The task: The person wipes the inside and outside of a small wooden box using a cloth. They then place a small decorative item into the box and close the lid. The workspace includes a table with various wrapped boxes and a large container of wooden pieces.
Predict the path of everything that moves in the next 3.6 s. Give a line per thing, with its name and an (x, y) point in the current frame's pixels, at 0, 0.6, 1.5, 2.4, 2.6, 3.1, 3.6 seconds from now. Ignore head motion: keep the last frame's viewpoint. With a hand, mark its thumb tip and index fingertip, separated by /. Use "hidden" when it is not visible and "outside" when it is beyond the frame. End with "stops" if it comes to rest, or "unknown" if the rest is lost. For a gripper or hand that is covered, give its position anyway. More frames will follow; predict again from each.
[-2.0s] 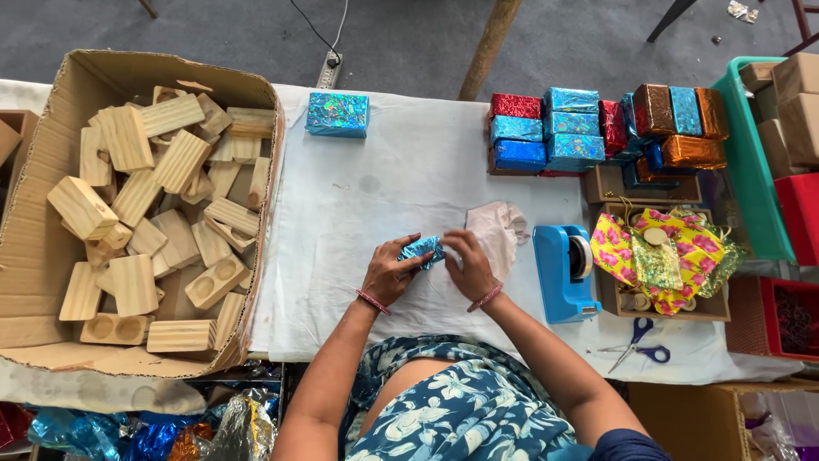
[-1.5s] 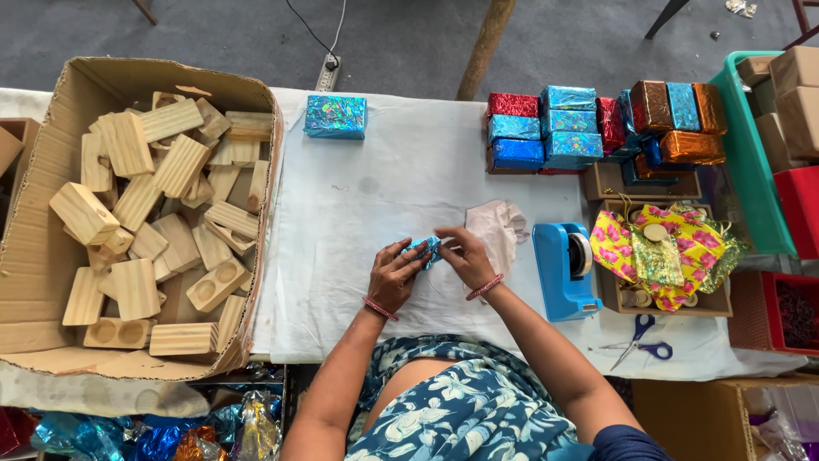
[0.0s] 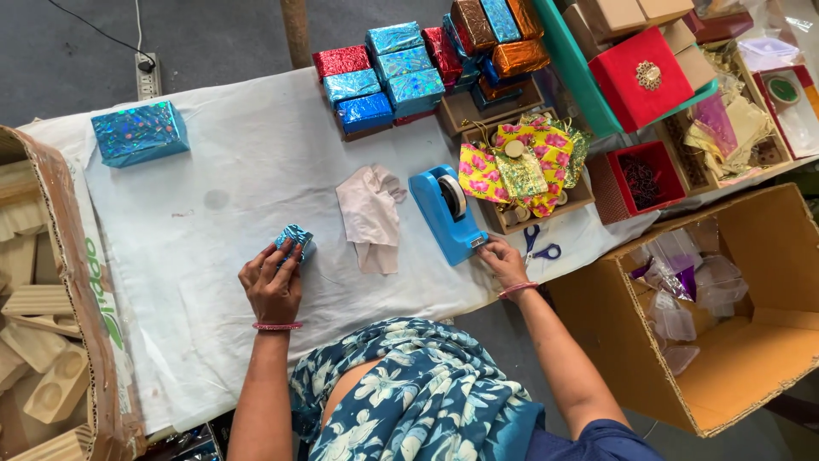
blue foil-wrapped box: (294, 242) (281, 263) (290, 252) (285, 261) (274, 261) (132, 166) (60, 115)
left hand: (295, 262)/(300, 247) (297, 266)/(297, 246) (311, 259)/(307, 254) (280, 283)/(241, 239) (276, 294)/(241, 264) (276, 304)/(245, 280) (269, 301)/(269, 283)
right hand: (480, 251)/(478, 254) (334, 275)/(320, 259) (330, 255)/(330, 236) (319, 261)/(297, 242) (305, 279)/(295, 257) (217, 188)/(180, 137) (157, 156)/(125, 112)

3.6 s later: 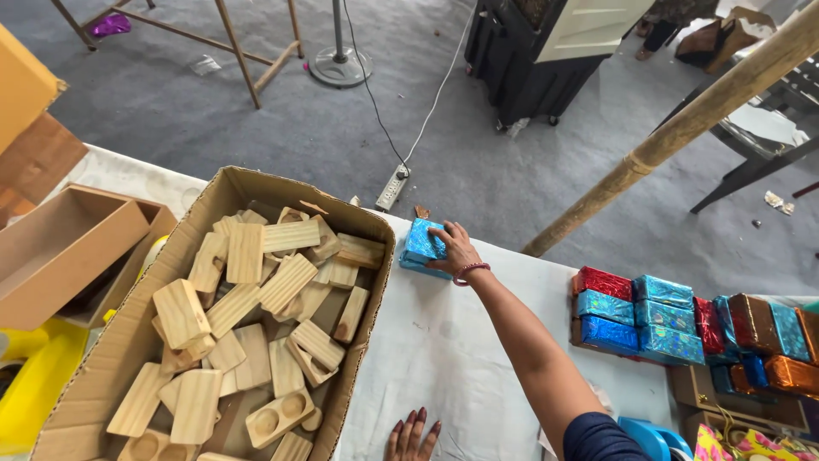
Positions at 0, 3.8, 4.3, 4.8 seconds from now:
blue foil-wrapped box: (426, 239) (460, 251) stops
right hand: (428, 269)/(430, 230) outside outside outside

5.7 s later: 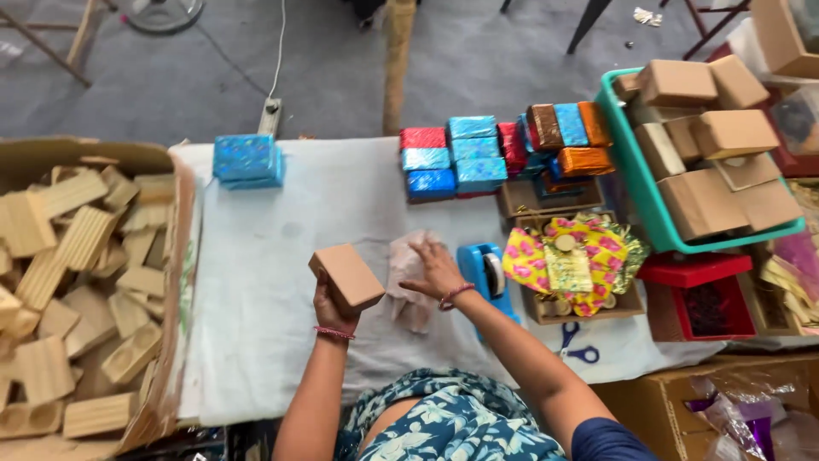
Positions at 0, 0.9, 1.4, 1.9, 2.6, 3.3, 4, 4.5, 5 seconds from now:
pale pink cloth: (409, 275) (337, 282) (360, 298) (342, 282) (349, 259) (340, 305) (373, 259) (359, 283) (413, 279)
small wooden box with hinged lid: (347, 277) (343, 302) (362, 286) (356, 283) (343, 272) (385, 287) (367, 296) (362, 295) (362, 276)
left hand: (318, 271)/(337, 257) (309, 286)/(346, 277) (326, 284)/(344, 282) (312, 286)/(341, 284) (328, 285)/(337, 283) (368, 309)/(355, 299) (373, 313)/(362, 287) (355, 304)/(359, 285) (371, 316)/(330, 257)
right hand: (398, 283)/(407, 244) (348, 328)/(326, 294) (366, 338)/(360, 314) (343, 313)/(332, 293) (342, 255)/(350, 230) (353, 306)/(342, 287) (368, 258)/(372, 246) (359, 263)/(363, 255) (426, 250)/(429, 245)

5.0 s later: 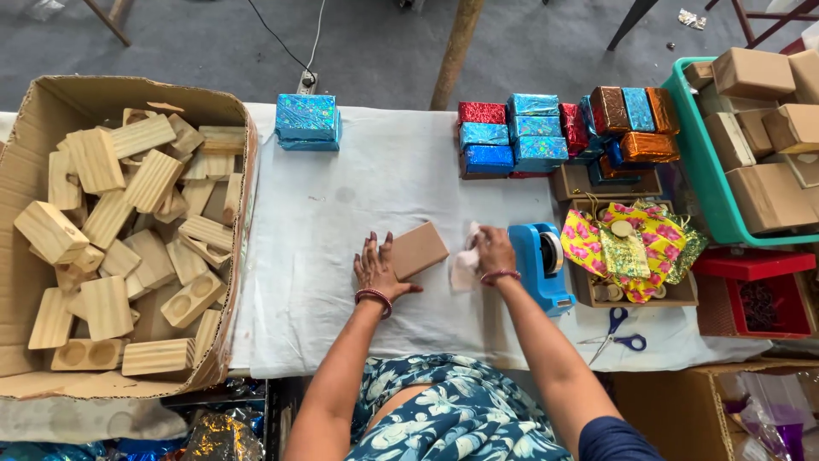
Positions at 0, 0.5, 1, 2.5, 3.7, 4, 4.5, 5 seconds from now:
pale pink cloth: (466, 260) (434, 261) (453, 246) (420, 242) (433, 247) (447, 260) (385, 262) (428, 271)
left hand: (419, 291)/(386, 227) (409, 289)/(379, 232) (413, 292)/(379, 236) (410, 279)/(383, 237) (415, 285)/(380, 235) (416, 285)/(381, 238) (402, 288)/(387, 251) (413, 282)/(373, 230)
right hand: (481, 232)/(482, 228) (439, 270)/(420, 234) (445, 236)/(439, 225) (405, 255)/(401, 248) (414, 267)/(414, 268) (415, 260)/(417, 263) (390, 274)/(387, 249) (450, 286)/(436, 284)

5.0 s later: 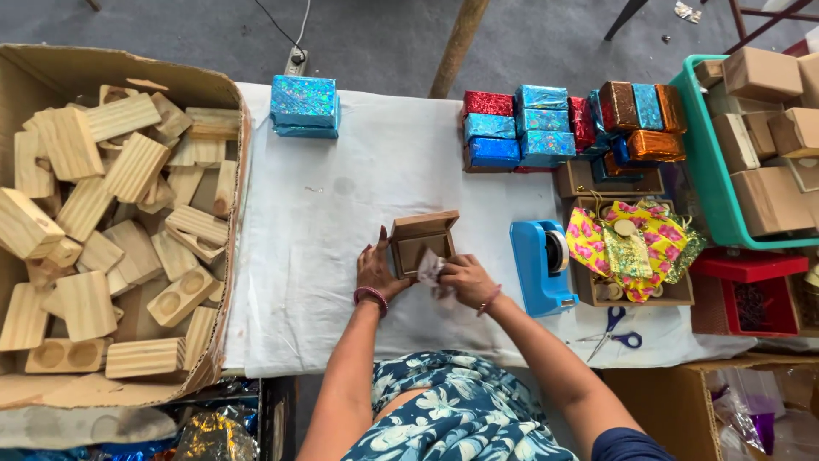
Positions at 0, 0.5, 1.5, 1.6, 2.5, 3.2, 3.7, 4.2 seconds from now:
pale pink cloth: (433, 270) (450, 252) (433, 220) (437, 221) (452, 235) (413, 270) (408, 259) (413, 259)
left hand: (417, 281)/(378, 226) (418, 283)/(385, 235) (419, 285)/(389, 236) (420, 286)/(389, 235) (420, 284)/(389, 235) (398, 273)/(389, 238) (412, 279)/(387, 233) (413, 281)/(388, 233)
right hand: (455, 286)/(441, 285) (452, 274)/(446, 251) (437, 229)/(429, 209) (445, 229)/(435, 212) (450, 245)/(453, 225) (423, 287)/(411, 280) (411, 269)/(407, 257) (408, 268)/(407, 255)

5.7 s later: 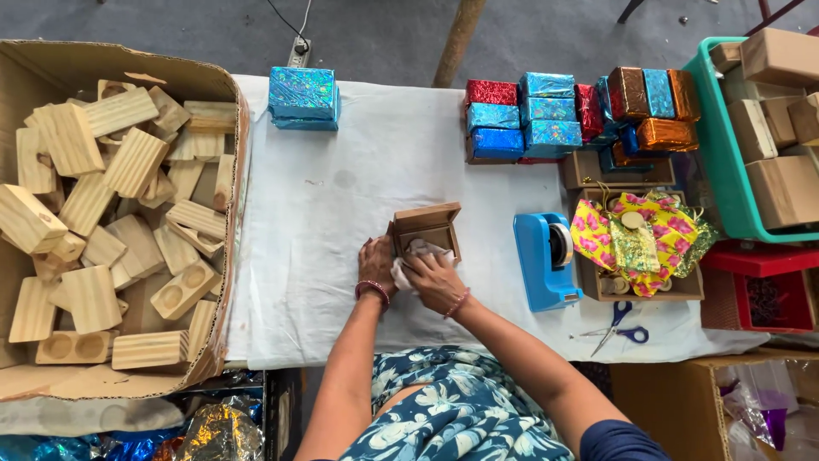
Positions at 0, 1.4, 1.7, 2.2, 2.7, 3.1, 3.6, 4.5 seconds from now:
pale pink cloth: (416, 264) (463, 246) (446, 261) (449, 254) (454, 259) (453, 245) (456, 245) (439, 257)
left hand: (405, 267)/(387, 227) (420, 277)/(388, 226) (416, 278)/(388, 228) (418, 276)/(388, 229) (417, 276)/(389, 224) (416, 279)/(387, 226) (420, 281)/(388, 226) (409, 270)/(390, 229)
right hand: (417, 284)/(406, 265) (421, 260)/(428, 246) (406, 256)/(410, 244) (420, 267)/(430, 253) (426, 268)/(417, 257) (413, 255)/(402, 235) (422, 249)/(415, 234) (403, 265)/(398, 241)

